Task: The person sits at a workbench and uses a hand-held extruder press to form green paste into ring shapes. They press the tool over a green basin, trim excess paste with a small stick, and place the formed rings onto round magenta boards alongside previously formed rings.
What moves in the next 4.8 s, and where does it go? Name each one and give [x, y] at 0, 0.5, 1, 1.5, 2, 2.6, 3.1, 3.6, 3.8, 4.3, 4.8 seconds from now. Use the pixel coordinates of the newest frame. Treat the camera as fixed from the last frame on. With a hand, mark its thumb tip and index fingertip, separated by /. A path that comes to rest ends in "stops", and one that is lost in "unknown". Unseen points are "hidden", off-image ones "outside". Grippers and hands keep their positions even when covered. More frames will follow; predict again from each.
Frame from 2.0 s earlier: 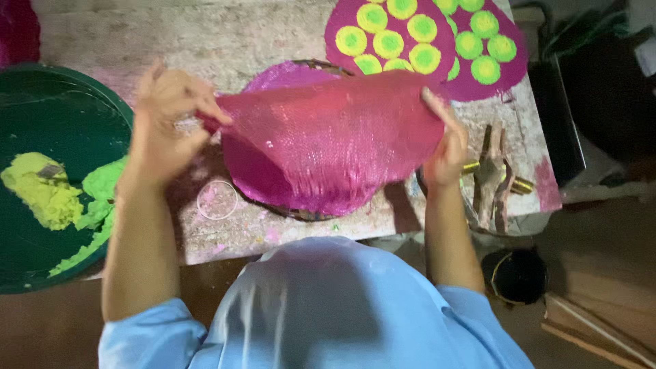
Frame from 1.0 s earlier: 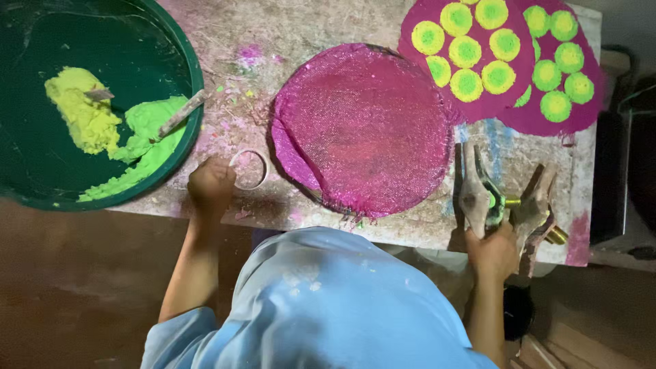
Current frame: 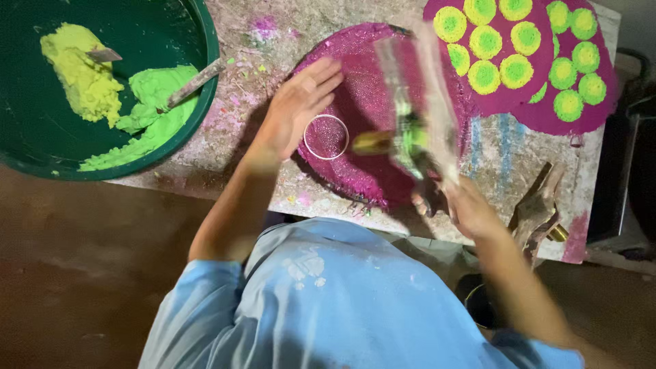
white plastic ring: [326, 136] [326, 136] [326, 136] [326, 136] [327, 136] [338, 77] stops
wooden extruder press with brass barrel: [418, 133] [325, 105] [331, 99] [334, 114] [465, 116] [363, 200] outside outside outside outside outside
small wooden paste stick: [194, 84] [194, 84] [194, 84] [194, 84] [194, 84] [194, 84] [194, 84] [194, 84] [197, 103] [180, 151] [169, 139]
left hand: [310, 81]/[330, 60] [227, 36]/[260, 52] [248, 35]/[275, 54] [248, 49]/[274, 67] [340, 166]/[310, 109] [334, 209]/[374, 156] [163, 217]/[176, 205] [69, 155]/[96, 140] [68, 130]/[56, 114] [62, 118]/outside [37, 94]/outside
right hand: [435, 186]/[421, 182] [382, 110]/[394, 150] [380, 112]/[396, 130] [380, 121]/[397, 145] [490, 157]/[449, 153] [384, 217]/[402, 178] [229, 254]/[243, 226] [133, 31]/outside [202, 104]/[216, 90] [194, 150]/[209, 152] [195, 146]/[182, 129]

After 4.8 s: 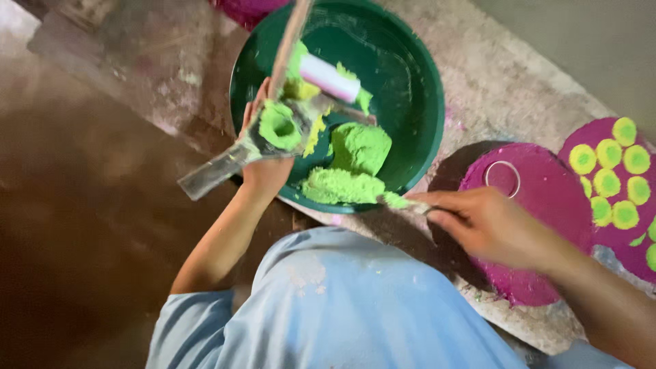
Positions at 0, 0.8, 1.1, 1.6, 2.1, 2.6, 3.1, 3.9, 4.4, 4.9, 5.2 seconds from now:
round magenta mesh sheet: [528, 210] [528, 210] [528, 210] [528, 210] [528, 210] [528, 210] [528, 210] [528, 210] [528, 210] [501, 213] [520, 218]
wooden extruder press with brass barrel: [287, 115] [314, 126] [313, 120] [322, 128] [315, 126] [279, 75] [283, 65] [508, 236] [559, 289] [597, 267] [609, 274]
small wooden paste stick: [402, 203] [366, 139] [359, 146] [356, 147] [342, 142] [330, 146] [341, 150] [349, 172] stops
left hand: [302, 128]/[276, 87] [313, 138]/[316, 98] [312, 135]/[305, 98] [332, 147]/[326, 116] [325, 145]/[325, 98] [294, 86]/[280, 57] [306, 79]/[238, 16] [462, 242]/[478, 218] [528, 296]/[550, 286] [498, 159]/[486, 139] [469, 197]/[461, 170]
right hand: [433, 220]/[410, 197] [417, 163]/[408, 143] [408, 172]/[396, 159] [381, 167]/[371, 151] [381, 165]/[373, 148] [353, 170]/[343, 139] [359, 168]/[346, 137] [652, 261]/outside [594, 324]/[647, 281] [579, 329]/[568, 277] [578, 328]/[574, 286]

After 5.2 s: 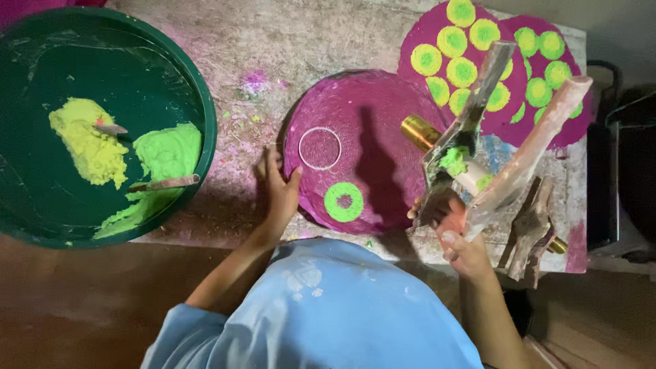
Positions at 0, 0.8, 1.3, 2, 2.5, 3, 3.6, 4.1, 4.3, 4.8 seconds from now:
white plastic ring: [320, 149] [245, 90] [327, 165] [329, 169] [329, 169] [329, 169] [329, 169] [331, 169] [334, 165] [330, 127]
wooden extruder press with brass barrel: [461, 169] [473, 167] [466, 183] [362, 206] [352, 151] [358, 147] [350, 155] [449, 152] [459, 153] [421, 144]
left hand: [302, 154]/[284, 130] [236, 113]/[236, 93] [309, 155]/[315, 145] [277, 114]/[330, 93] [254, 85]/[274, 79] [268, 75]/[289, 75] [269, 82]/[283, 86] [330, 195]/[338, 133] [331, 192]/[337, 129] [346, 116]/[334, 75]
right hand: [447, 238]/[442, 195] [446, 231]/[440, 190] [442, 246]/[436, 204] [418, 219]/[380, 231] [395, 165]/[392, 198] [389, 162]/[404, 197] [380, 168]/[392, 201] [498, 184]/[456, 178] [504, 198]/[446, 187] [464, 174]/[422, 173]

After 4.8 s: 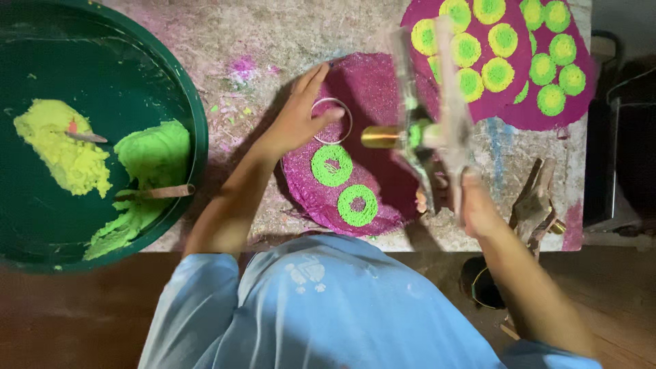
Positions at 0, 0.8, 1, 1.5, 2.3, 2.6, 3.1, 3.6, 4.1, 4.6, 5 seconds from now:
white plastic ring: [330, 121] [328, 123] [328, 123] [328, 123] [328, 123] [343, 168] [325, 121] stops
wooden extruder press with brass barrel: [426, 134] [355, 100] [353, 89] [351, 105] [449, 149] [471, 158] [464, 160] [293, 292] [87, 279] [9, 202] [14, 205]
small wooden paste stick: [157, 193] [157, 193] [157, 193] [157, 193] [157, 193] [157, 193] [157, 193] [157, 193] [157, 193] [124, 200] [139, 208]
left hand: [348, 109]/[331, 61] [257, 26]/[276, 43] [257, 1]/[276, 23] [262, 24]/[277, 41] [310, 179]/[281, 137] [340, 196]/[334, 129] [341, 156]/[329, 67] [280, 274]/[298, 246] [90, 282]/[100, 262] [67, 229]/[53, 211] [52, 194]/outside
right hand: [474, 167]/[427, 164] [379, 109]/[398, 139] [377, 103]/[394, 115] [375, 111]/[391, 136] [474, 186]/[433, 170] [488, 199]/[449, 177] [448, 198]/[428, 191] [355, 298]/[338, 245] [266, 294]/[267, 257] [162, 194]/[144, 166] [190, 170]/[197, 170]

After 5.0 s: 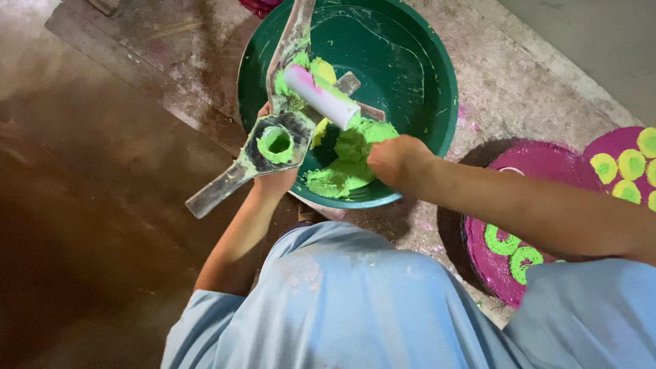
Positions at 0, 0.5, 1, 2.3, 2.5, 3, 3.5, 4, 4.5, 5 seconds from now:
wooden extruder press with brass barrel: [284, 125] [279, 119] [341, 134] [320, 105] [331, 119] [330, 119] [308, 92] [305, 74] [282, 88] [301, 48]
small wooden paste stick: [362, 178] [369, 192] [383, 135] [389, 131] [384, 127] [369, 118] [353, 107] [350, 136] [417, 57] [374, 73]
left hand: [310, 132]/[287, 98] [303, 123]/[276, 85] [342, 152]/[346, 100] [321, 107]/[297, 57] [340, 138]/[338, 91] [335, 144]/[340, 102] [321, 104]/[307, 72] [326, 91]/[310, 64] [287, 138]/[299, 105] [329, 99]/[324, 78]
right hand: [387, 166]/[389, 169] [391, 203]/[374, 195] [406, 150]/[398, 139] [407, 139]/[392, 126] [379, 148]/[380, 139] [370, 155]/[368, 141] [368, 145]/[353, 105] [363, 154]/[351, 120] [439, 83]/[425, 44] [379, 98]/[379, 65]

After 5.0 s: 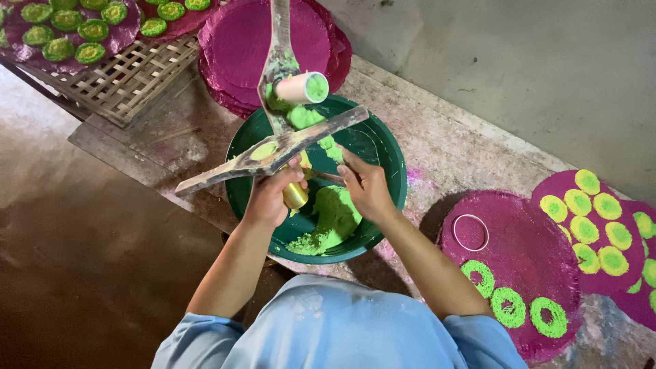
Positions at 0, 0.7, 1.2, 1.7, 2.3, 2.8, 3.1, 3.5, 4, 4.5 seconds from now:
round magenta mesh sheet: [509, 272] [509, 272] [509, 272] [509, 272] [509, 272] [491, 262] [494, 256] [493, 254] [510, 252] [510, 252]
white plastic ring: [470, 233] [470, 233] [470, 233] [470, 233] [470, 233] [470, 233] [465, 264] [469, 272] [479, 271] [479, 271]
wooden extruder press with brass barrel: [273, 138] [290, 147] [319, 195] [446, 317] [552, 306] [618, 323] [604, 309] [592, 308] [541, 307] [519, 278]
small wooden paste stick: [333, 151] [318, 145] [333, 187] [347, 224] stops
left hand: [298, 173]/[293, 158] [308, 183]/[299, 151] [318, 241]/[335, 220] [416, 323]/[416, 291] [506, 299]/[523, 263] [449, 260]/[430, 226] [449, 283]/[464, 236] [457, 296]/[465, 242] [494, 237]/[531, 216] [457, 197]/[470, 199]
right hand: [341, 169]/[337, 145] [323, 165]/[322, 156] [396, 207]/[402, 148] outside outside/[547, 314] outside/[585, 321] outside/[567, 309] outside/[562, 316] [593, 354]/[540, 346] [559, 305]/[531, 324]

